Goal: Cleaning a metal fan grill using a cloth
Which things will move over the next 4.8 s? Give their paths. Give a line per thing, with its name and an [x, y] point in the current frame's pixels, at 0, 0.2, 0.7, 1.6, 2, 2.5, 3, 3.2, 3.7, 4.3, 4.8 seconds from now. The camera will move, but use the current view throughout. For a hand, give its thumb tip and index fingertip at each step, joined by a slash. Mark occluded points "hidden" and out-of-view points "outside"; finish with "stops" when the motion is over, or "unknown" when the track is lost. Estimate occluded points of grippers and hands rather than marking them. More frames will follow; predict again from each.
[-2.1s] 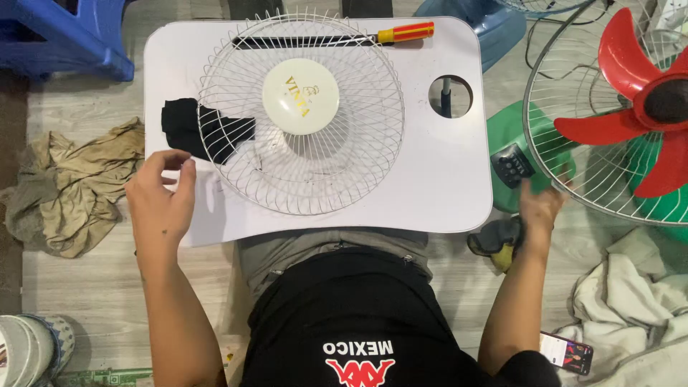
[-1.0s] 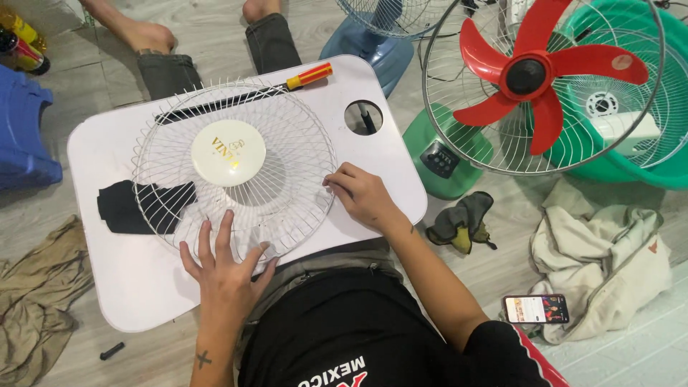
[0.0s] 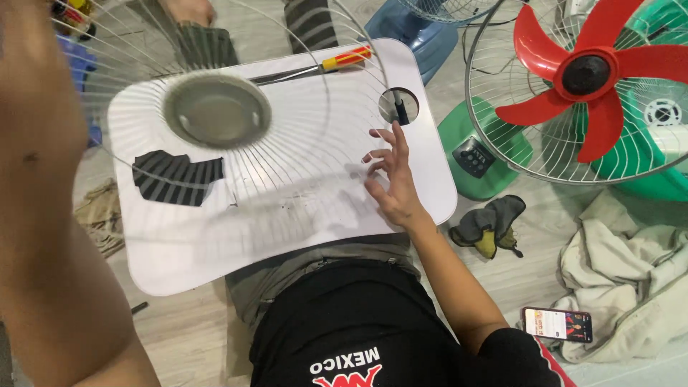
white wire fan grill: [218, 102] [275, 161] [309, 175] [303, 174] [309, 169] [309, 169] [309, 169] [315, 165] [311, 169] [315, 179] [316, 179]
round white plastic center cap: [217, 111] [275, 165] [308, 176] [303, 176] [308, 172] [308, 172] [308, 172] [315, 168] [311, 171] [314, 183] [314, 183]
left hand: [61, 4]/outside outside/[147, 14] [225, 88]/[210, 66] [242, 144]/[233, 124] [71, 173]/[36, 131] [160, 207]/[171, 189] [120, 230]/[99, 228] [195, 210]/[164, 177] [230, 227]/[186, 177] [219, 211]/[193, 148] [219, 214]/[191, 145]
right hand: [364, 184]/[393, 122] [365, 187]/[370, 142] [404, 158]/[396, 138] [274, 177]/[272, 173] [292, 145]/[293, 147] [286, 164]/[274, 156] [405, 152]/[423, 106] [397, 163]/[409, 112] [357, 190]/[346, 139] [285, 187]/[257, 126] [279, 180]/[259, 121]

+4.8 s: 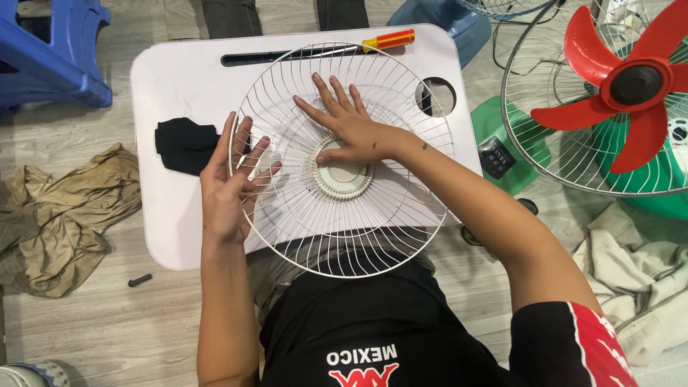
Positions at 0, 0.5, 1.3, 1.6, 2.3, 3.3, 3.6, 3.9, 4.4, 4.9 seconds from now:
white wire fan grill: [343, 167] [341, 166] [336, 177] [335, 175] [348, 150] [402, 176] [375, 171] [342, 170] stops
round white plastic center cap: [343, 170] [341, 169] [336, 178] [336, 177] [335, 182] [265, 122] [211, 83] stops
black cloth: [188, 145] [188, 145] [188, 145] [188, 145] [188, 145] [188, 145] [188, 145] [209, 159] [279, 156] [278, 97]
left hand: [253, 191]/[231, 115] [252, 186]/[231, 109] [242, 191]/[224, 120] [240, 187]/[224, 118] [237, 183]/[193, 121] [292, 156]/[249, 74] [224, 117]/[178, 65] [208, 168]/[201, 147] [297, 170]/[287, 143] [259, 209]/[231, 155]
right hand: [310, 162]/[296, 99] [316, 152]/[298, 88] [357, 184]/[335, 114] [357, 186]/[332, 114] [525, 170]/[491, 103] [508, 180]/[496, 146] [476, 177]/[471, 142] [456, 186]/[463, 143] [331, 214]/[330, 138] [312, 115]/[300, 93]

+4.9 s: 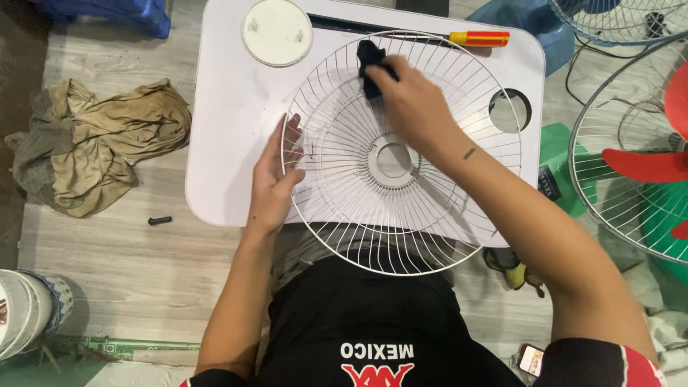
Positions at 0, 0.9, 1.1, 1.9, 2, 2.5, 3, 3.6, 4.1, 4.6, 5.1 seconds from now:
white wire fan grill: [394, 160] [398, 161] [397, 165] [403, 181] [399, 176] [396, 171] [405, 166] [404, 166] [402, 171] [402, 172] [399, 165]
black cloth: [373, 69] [367, 90] [426, 87] [396, 138] [412, 131] [378, 133] [335, 126] [331, 137] [525, 56] [396, 143] [399, 143]
left hand: [300, 180]/[285, 116] [305, 181]/[294, 116] [300, 178]/[294, 115] [307, 179]/[306, 116] [303, 178]/[299, 112] [302, 178]/[295, 112] [297, 176]/[305, 145] [302, 181]/[305, 151] [304, 162]/[300, 108] [305, 188]/[287, 121] [309, 192]/[286, 121]
right hand: [376, 92]/[371, 65] [397, 112]/[395, 85] [451, 69]/[444, 48] [390, 150]/[374, 142] [401, 144]/[381, 131] [354, 144]/[332, 134] [315, 133]/[290, 119] [323, 132]/[296, 116] [593, 38]/[580, 9] [389, 174]/[367, 149] [420, 157]/[402, 126]

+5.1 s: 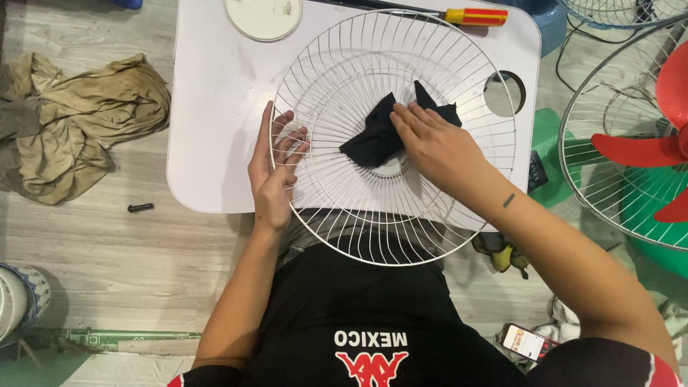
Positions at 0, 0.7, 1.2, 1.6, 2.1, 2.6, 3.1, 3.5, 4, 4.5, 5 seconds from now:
white wire fan grill: [388, 151] [386, 139] [396, 125] [397, 124] [392, 121] [397, 125] [405, 134] [407, 138] [399, 135] [406, 138] [400, 131]
black cloth: [392, 129] [381, 165] [570, 136] [481, 84] [413, 153] [484, 137] [575, 120] [383, 111] [396, 178] [498, 110] [401, 169]
left hand: [296, 180]/[271, 104] [297, 176]/[269, 104] [316, 185]/[314, 156] [364, 226]/[356, 223] [362, 219]/[352, 219] [361, 235]/[358, 205] [304, 143]/[285, 87] [321, 182]/[300, 115] [310, 164]/[282, 96] [303, 149]/[256, 92] [314, 168]/[279, 108]
right hand: [410, 142]/[392, 111] [386, 211]/[358, 195] [634, 152]/[634, 136] [487, 132]/[487, 98] [413, 200]/[379, 169] [532, 151]/[512, 117] [634, 128]/[656, 95] [419, 141]/[387, 98] [429, 219]/[418, 206] [497, 107]/[511, 75] [393, 214]/[365, 195]

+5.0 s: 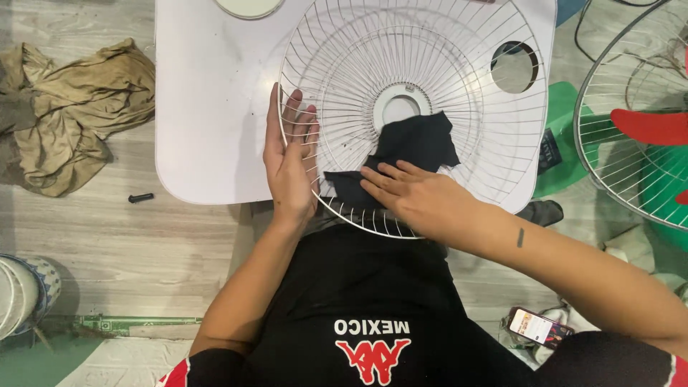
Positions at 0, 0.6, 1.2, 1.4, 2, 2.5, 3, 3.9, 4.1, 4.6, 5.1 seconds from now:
white wire fan grill: [402, 111] [407, 119] [405, 123] [405, 121] [400, 116] [413, 113] [410, 116] [396, 116] [396, 118] [404, 125] [415, 117]
black cloth: [403, 153] [399, 159] [448, 129] [489, 93] [384, 158] [380, 107] [413, 116] [468, 96] [430, 141] [496, 104] [568, 84]
left hand: [311, 152]/[272, 88] [311, 147]/[283, 82] [308, 143]/[289, 76] [307, 140]/[287, 74] [301, 135]/[274, 68] [308, 139]/[282, 67] [306, 141]/[279, 72] [293, 147]/[259, 79] [293, 144]/[263, 77] [294, 128]/[286, 57] [318, 153]/[281, 91]
right hand: [394, 200]/[365, 180] [372, 184]/[342, 158] [489, 133]/[457, 87] [543, 82]/[511, 46] [384, 206]/[352, 186] [402, 118]/[377, 87] [407, 139]/[375, 108] [455, 152]/[448, 130] [432, 221]/[403, 177] [516, 126]/[524, 123] [627, 89]/outside

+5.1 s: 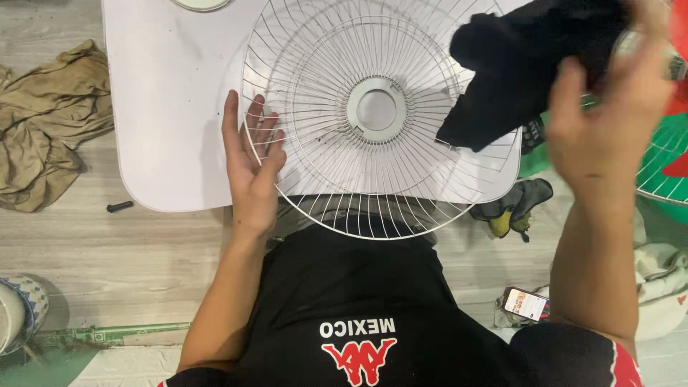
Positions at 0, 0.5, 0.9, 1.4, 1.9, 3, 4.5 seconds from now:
white wire fan grill: [377, 110] [375, 119] [381, 111] [384, 108] [385, 110] [386, 122] [389, 128]
black cloth: [521, 67] [411, 157] [493, 94] [470, 135] [393, 164] [350, 149] [416, 123]
left hand: [283, 154]/[236, 94] [273, 153]/[235, 95] [266, 92]/[228, 36] [296, 155]/[256, 110] [285, 147]/[253, 86] [288, 155]/[259, 99] [313, 136]/[320, 141]
right hand: [579, 67]/outside [402, 213]/[373, 180] [549, 132]/[569, 56] [459, 179]/[437, 152] [407, 191]/[381, 156] [393, 172]/[355, 143] [405, 174]/[397, 133]

